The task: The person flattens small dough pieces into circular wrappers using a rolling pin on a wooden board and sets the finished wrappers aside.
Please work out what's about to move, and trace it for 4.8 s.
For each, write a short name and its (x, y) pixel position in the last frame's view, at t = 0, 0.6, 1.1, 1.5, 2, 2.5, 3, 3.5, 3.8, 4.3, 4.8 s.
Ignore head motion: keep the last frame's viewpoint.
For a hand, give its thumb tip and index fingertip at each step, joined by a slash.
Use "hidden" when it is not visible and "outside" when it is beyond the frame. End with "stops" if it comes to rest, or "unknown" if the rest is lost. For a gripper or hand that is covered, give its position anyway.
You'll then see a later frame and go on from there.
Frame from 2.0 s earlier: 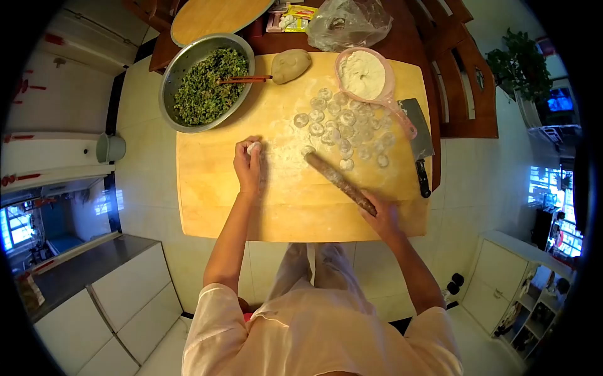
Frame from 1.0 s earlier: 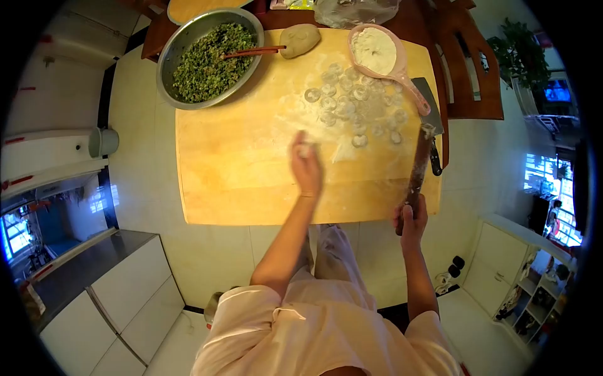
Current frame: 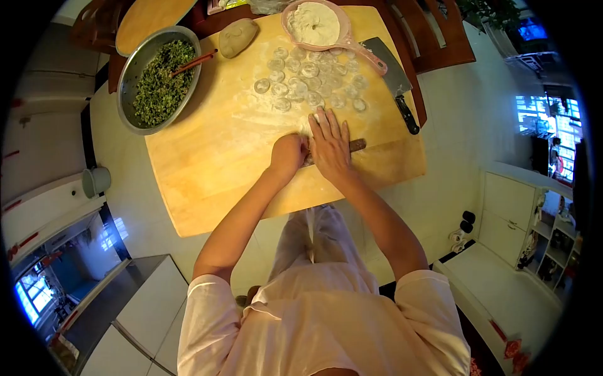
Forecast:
wooden rolling pin: (323, 154) (320, 166) (313, 155) (310, 154) (312, 154) (315, 169) (312, 162) (308, 155) (310, 158) (306, 156) (311, 170)
small round dough piece: (307, 150) (302, 157) (300, 152) (298, 152) (299, 149) (298, 156) (298, 154) (299, 153) (300, 154) (298, 153) (297, 161)
left hand: (306, 149)/(303, 147) (297, 150)/(298, 147) (295, 153)/(296, 151) (295, 150)/(294, 149) (296, 144)/(294, 142) (292, 152)/(291, 148) (292, 155)/(292, 152) (297, 149)/(296, 149) (295, 157)/(295, 155) (294, 148)/(292, 149) (290, 150)/(289, 152)
right hand: (314, 142)/(315, 121) (314, 152)/(316, 131) (305, 136)/(308, 113) (302, 130)/(305, 106) (305, 136)/(308, 113) (313, 155)/(313, 131) (309, 147)/(309, 124) (303, 134)/(304, 112) (307, 142)/(307, 118) (299, 132)/(299, 109) (308, 160)/(307, 137)

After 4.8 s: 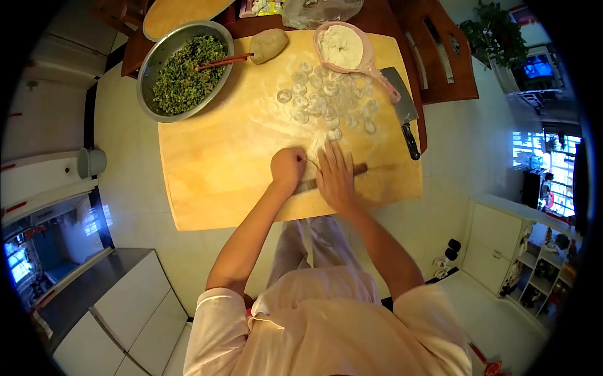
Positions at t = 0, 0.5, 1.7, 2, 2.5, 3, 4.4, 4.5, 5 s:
wooden rolling pin: (321, 180) (324, 188) (317, 165) (322, 180) (320, 173) (317, 166) (314, 160) (316, 171) (319, 182)
right hand: (320, 171)/(322, 150) (322, 186)/(326, 165) (310, 145)/(315, 122) (321, 170)/(323, 148) (315, 159)/(319, 136) (310, 144)/(313, 122) (305, 143)/(310, 120) (309, 152)/(313, 130) (317, 174)/(319, 151)

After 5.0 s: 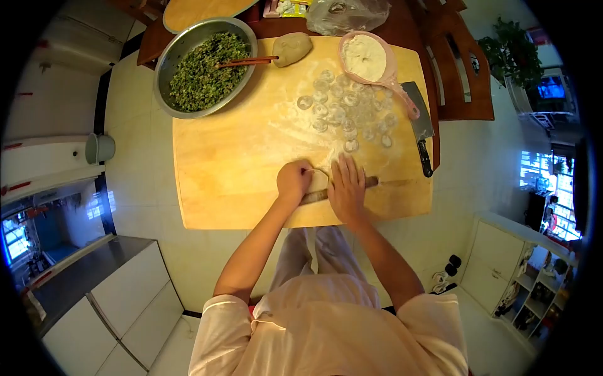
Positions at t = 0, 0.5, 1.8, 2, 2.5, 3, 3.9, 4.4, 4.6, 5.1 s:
wooden rolling pin: (333, 192) (332, 198) (336, 202) (363, 191) (380, 189) (376, 178) (352, 182) (344, 171) (346, 179) (345, 184)
small round dough piece: (318, 180) (313, 177) (217, 127) stops
small round dough piece: (319, 125) (319, 125) (319, 125) (319, 125) (321, 123) (320, 129) (333, 171) stops
left hand: (310, 172)/(309, 171) (307, 173)/(306, 171) (251, 159)/(240, 148) (279, 130)/(273, 118) (325, 131)/(328, 121) (325, 126)/(326, 119) (334, 166)/(332, 163) (332, 163)/(331, 162) (333, 161)/(332, 159) (330, 167)/(329, 165)
right hand: (331, 184)/(335, 161) (331, 194)/(337, 173) (345, 209)/(342, 195) (370, 203)/(376, 188) (387, 201)/(392, 187) (381, 189)/(385, 173) (352, 170)/(356, 151) (348, 149)/(354, 129) (348, 167)/(353, 147) (347, 177)/(352, 156)

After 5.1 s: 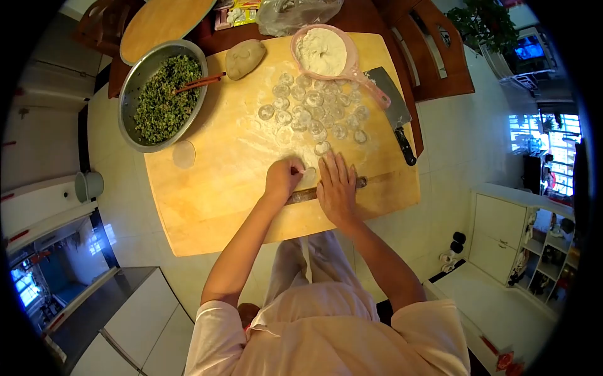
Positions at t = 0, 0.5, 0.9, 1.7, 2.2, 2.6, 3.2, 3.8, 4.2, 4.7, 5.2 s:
wooden rolling pin: (320, 192) (317, 183) (313, 181) (315, 191) (309, 180) (308, 179) (309, 183) (314, 198) stops
small round dough piece: (307, 177) (305, 176) (304, 176) (300, 179) (301, 175) (302, 176) (303, 177) (296, 180) stops
left hand: (302, 176)/(301, 173) (303, 177)/(299, 179) (299, 174)/(298, 174) (295, 178)/(293, 174) (300, 175)/(299, 174) (297, 173)/(294, 174) (294, 167)/(293, 168) (288, 173)/(288, 174) (287, 170)/(289, 171) (288, 175)/(285, 173) (287, 179)/(285, 178)
right hand: (321, 184)/(323, 161) (316, 166)/(319, 142) (313, 159)/(316, 136) (314, 177)/(317, 154) (305, 156)/(311, 132) (308, 157)/(311, 133) (309, 160)/(311, 135) (316, 188)/(317, 166) (313, 182)/(315, 159) stops

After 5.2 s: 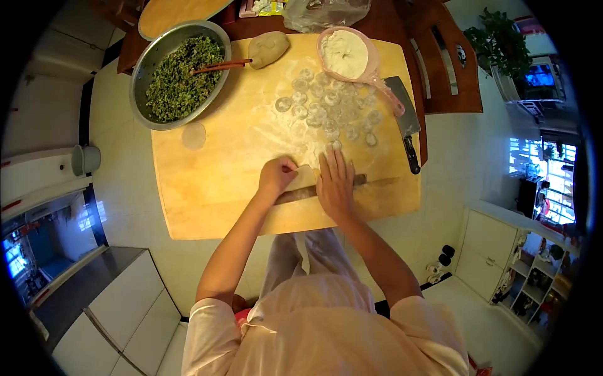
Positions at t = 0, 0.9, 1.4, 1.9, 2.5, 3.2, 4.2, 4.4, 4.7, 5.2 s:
wooden rolling pin: (320, 190) (318, 197) (318, 197) (318, 190) (315, 199) (341, 179) (334, 171) (336, 187) stops
small round dough piece: (304, 177) (299, 174) (301, 177) (302, 177) (194, 157) stops
small round dough piece: (334, 145) (334, 145) (334, 145) (334, 145) (334, 145) (337, 141) (325, 164) (322, 175) stops
left hand: (295, 173)/(294, 172) (290, 171)/(290, 171) (293, 171)/(291, 172) (296, 176)/(295, 171) (225, 170)/(227, 166) (339, 143)/(339, 143) (324, 163)/(322, 158) (319, 169)/(321, 168) (320, 163)/(319, 163) (315, 163)/(315, 163)
right hand: (320, 178)/(325, 155) (321, 192)/(324, 170) (319, 188)/(324, 166) (316, 178)/(322, 156) (323, 206)/(321, 188) (350, 186)/(346, 174) (335, 152)/(339, 130) (338, 177)/(341, 158) (335, 171)/(339, 151) (332, 175)/(338, 154)

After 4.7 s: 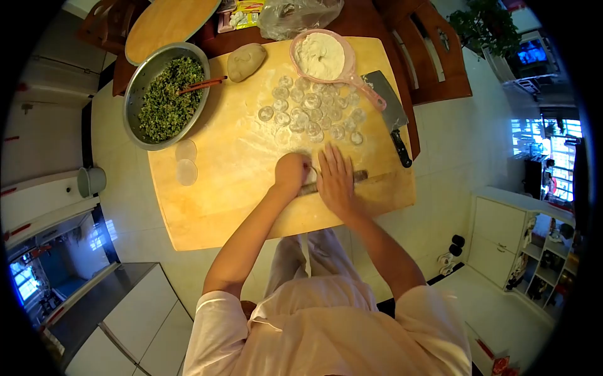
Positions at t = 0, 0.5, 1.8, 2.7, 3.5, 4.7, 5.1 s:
wooden rolling pin: (321, 185) (320, 187) (317, 179) (316, 180) (314, 177) hidden (318, 202)
small round dough piece: (311, 176) (308, 177) (305, 173) (304, 173) (302, 180) (297, 181) (295, 173)
left hand: (307, 167)/(305, 167) (302, 168)/(302, 168) (298, 167)/(298, 167) (300, 167)/(297, 167) (297, 173)/(296, 171) (289, 174)/(289, 172) (287, 169)/(287, 169)
right hand: (321, 173)/(323, 153) (319, 177)/(322, 156) (312, 158)/(314, 136) (309, 160)/(313, 138) (307, 154)/(311, 131) unknown

